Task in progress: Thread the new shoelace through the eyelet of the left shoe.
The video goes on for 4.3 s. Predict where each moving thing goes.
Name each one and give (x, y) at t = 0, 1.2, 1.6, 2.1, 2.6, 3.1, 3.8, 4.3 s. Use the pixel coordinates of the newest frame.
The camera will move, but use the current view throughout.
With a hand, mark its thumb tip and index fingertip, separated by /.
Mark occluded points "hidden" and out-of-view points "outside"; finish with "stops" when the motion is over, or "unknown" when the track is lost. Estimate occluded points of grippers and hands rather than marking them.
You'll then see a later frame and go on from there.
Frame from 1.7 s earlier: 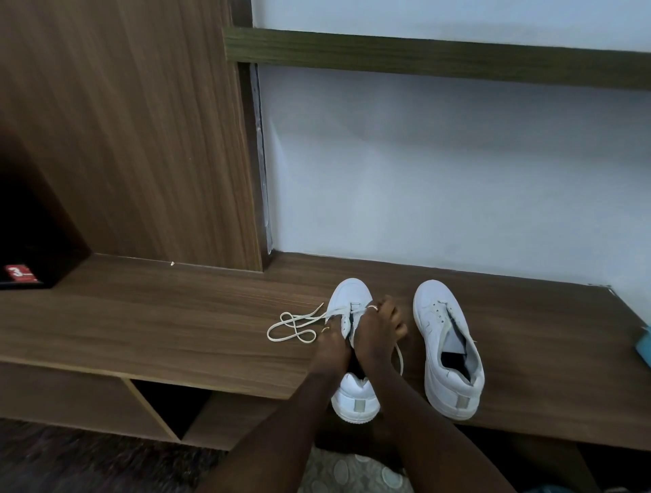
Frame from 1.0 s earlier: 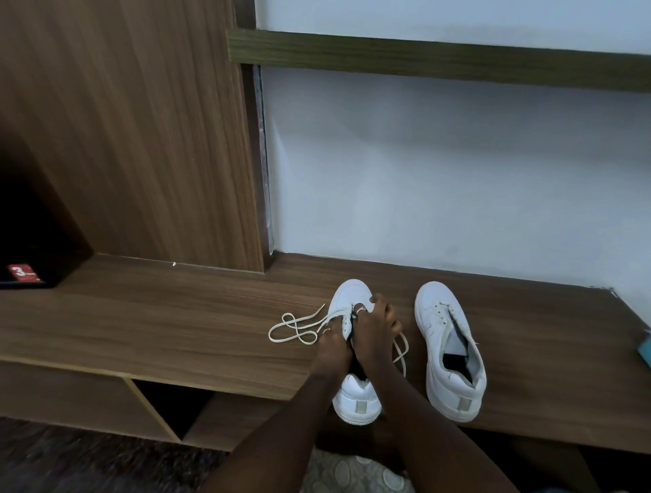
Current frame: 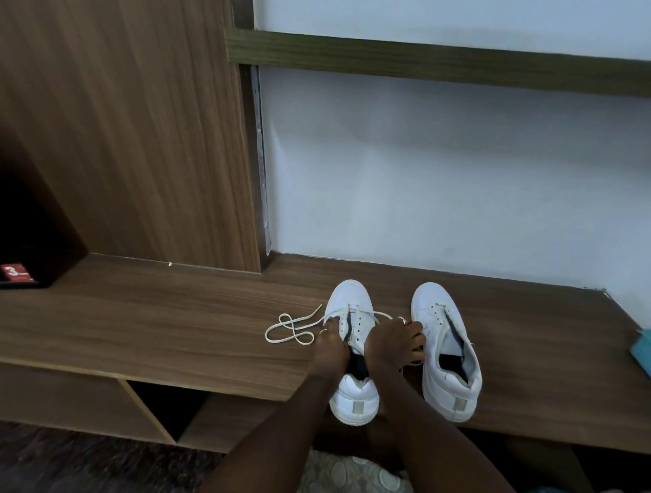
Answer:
white sneaker: (354, 352) (351, 352) (349, 353) (349, 352) (349, 353) (350, 353) (351, 353) (340, 358)
off-white shoelace: (297, 327) (291, 327) (288, 327) (285, 326) (280, 327) (279, 328) (280, 330) (244, 328)
left hand: (339, 336)/(335, 315) (337, 308)/(332, 304) (324, 308)/(320, 310) (245, 325)/(241, 324) (336, 302)/(330, 303) (336, 312)/(330, 313) (323, 319)/(319, 324) (275, 319)/(265, 322)
right hand: (393, 327)/(397, 330) (343, 340)/(362, 322) (343, 344)/(369, 316) (350, 341)/(371, 318) (343, 349)/(371, 317) (370, 342)/(366, 334) (359, 377)/(360, 351) (360, 337)/(355, 330)

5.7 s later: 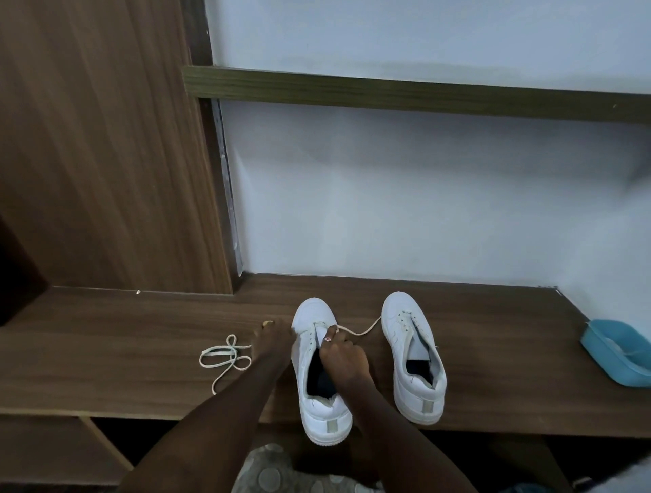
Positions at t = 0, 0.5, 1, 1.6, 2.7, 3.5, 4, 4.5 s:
white sneaker: (319, 371) (321, 371) (324, 369) (333, 367) (339, 362) (334, 354) stops
off-white shoelace: (230, 356) (231, 358) (220, 356) (230, 361) (244, 360) (235, 357) (265, 350) (427, 321)
left hand: (286, 326)/(282, 324) (298, 333)/(299, 328) (254, 336)/(247, 337) (311, 325)/(308, 322) (250, 348)/(232, 333) (238, 370)/(230, 350) (269, 356)/(264, 348) (419, 316)/(428, 295)
right hand: (338, 349)/(341, 349) (335, 365)/(333, 361) (340, 346)/(334, 332) (344, 343)/(337, 337) (310, 324)/(303, 323) (229, 367)/(231, 359) (249, 356)/(252, 347) (424, 324)/(419, 320)

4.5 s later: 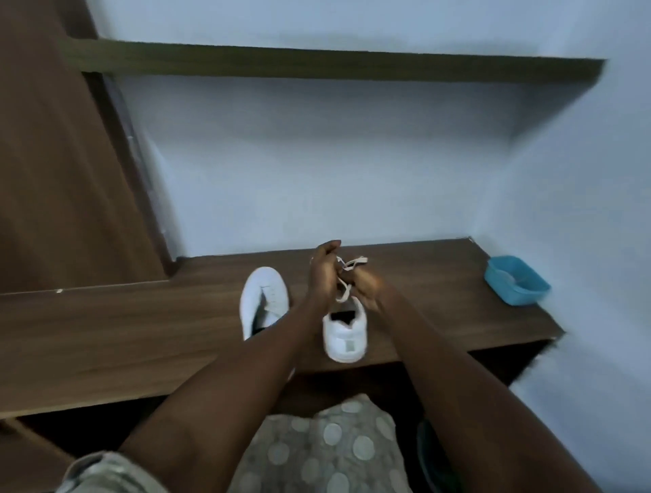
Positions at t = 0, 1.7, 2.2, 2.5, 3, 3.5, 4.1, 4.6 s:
off-white shoelace: (347, 274) (526, 291) (456, 292) (439, 296) (410, 303) stops
flat white shoelace: hidden (515, 276) (446, 277) (429, 282) (401, 289) (400, 267) (399, 237) (314, 236)
blue plastic container: (516, 281) (525, 275) (456, 274) (438, 282) (409, 296) stops
left hand: (334, 269)/(341, 249) (516, 304)/(520, 285) (453, 291)/(447, 287) unknown
right hand: (342, 276)/(337, 273) (527, 290)/(526, 289) (458, 291)/(457, 294) unknown

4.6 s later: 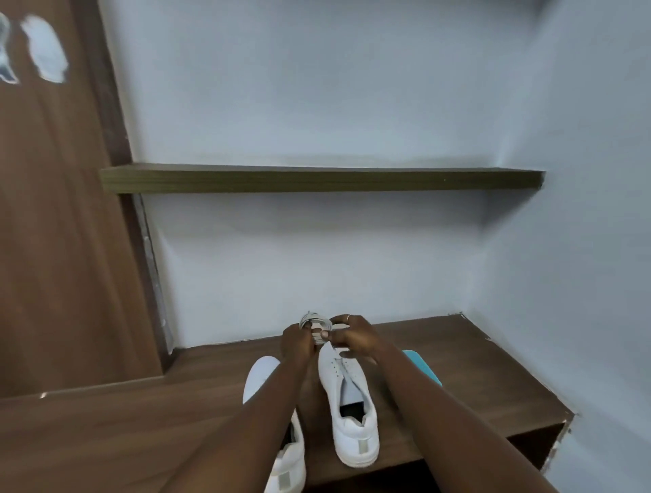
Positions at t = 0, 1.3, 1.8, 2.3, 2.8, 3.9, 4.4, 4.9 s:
flat white shoelace: (316, 326) (223, 374) (166, 408) (166, 413) (171, 414) (172, 413) stops
left hand: (308, 330)/(316, 331) (215, 386)/(218, 357) (209, 377)/(205, 377) (251, 366)/(249, 381) (250, 384)/(247, 394) (255, 381)/(253, 385) (267, 383)/(259, 372) (272, 345)/(276, 343)
right hand: (320, 336)/(326, 328) (287, 359)/(281, 356) (261, 364)/(259, 365) (250, 378)/(248, 373) (273, 381)/(273, 391) (269, 379)/(271, 391) (293, 359)/(287, 364) (306, 325)/(297, 322)

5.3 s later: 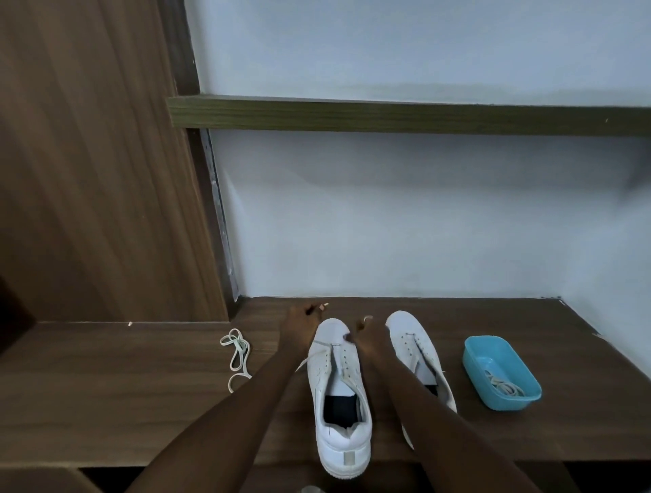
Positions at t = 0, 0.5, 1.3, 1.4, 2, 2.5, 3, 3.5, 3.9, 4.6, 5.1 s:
left hand: (322, 304)/(321, 317) (335, 347)/(338, 336) (341, 349)/(324, 334) (342, 349)/(325, 334) (335, 350)/(326, 334) (332, 351)/(324, 338) (325, 348)/(325, 335) (330, 350)/(329, 337) (334, 353)/(332, 341) (332, 344)/(325, 356) (327, 344)/(315, 346)
right hand: (346, 334)/(354, 334) (356, 351)/(356, 357) (359, 359)/(359, 354) (358, 359)/(361, 354) (344, 359)/(348, 357) (338, 366)/(350, 356) (339, 364)/(347, 356) (353, 352)/(346, 351) (391, 333)/(382, 325) (464, 272)/(463, 277) (361, 339)/(355, 345)

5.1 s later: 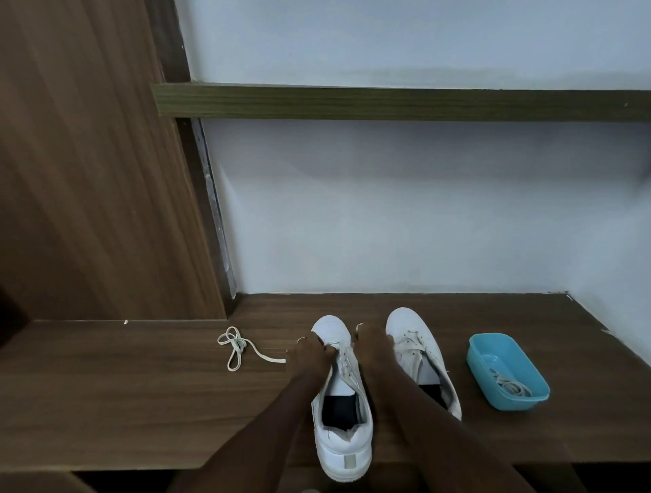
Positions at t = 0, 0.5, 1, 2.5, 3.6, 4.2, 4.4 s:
white sneaker: (341, 398) (342, 404) (333, 415) stops
flat white shoelace: (239, 348) (266, 352) (333, 347) (324, 283) (387, 259) (325, 218) (351, 196)
left hand: (327, 343)/(315, 344) (326, 342)/(316, 345) (306, 357)/(304, 352) (305, 148)/(320, 149) (232, 95)/(251, 93) outside outside
right hand: (363, 337)/(356, 343) (499, 304)/(496, 303) (431, 288)/(420, 283) (364, 103)/(360, 107) (388, 189)/(386, 188) outside outside

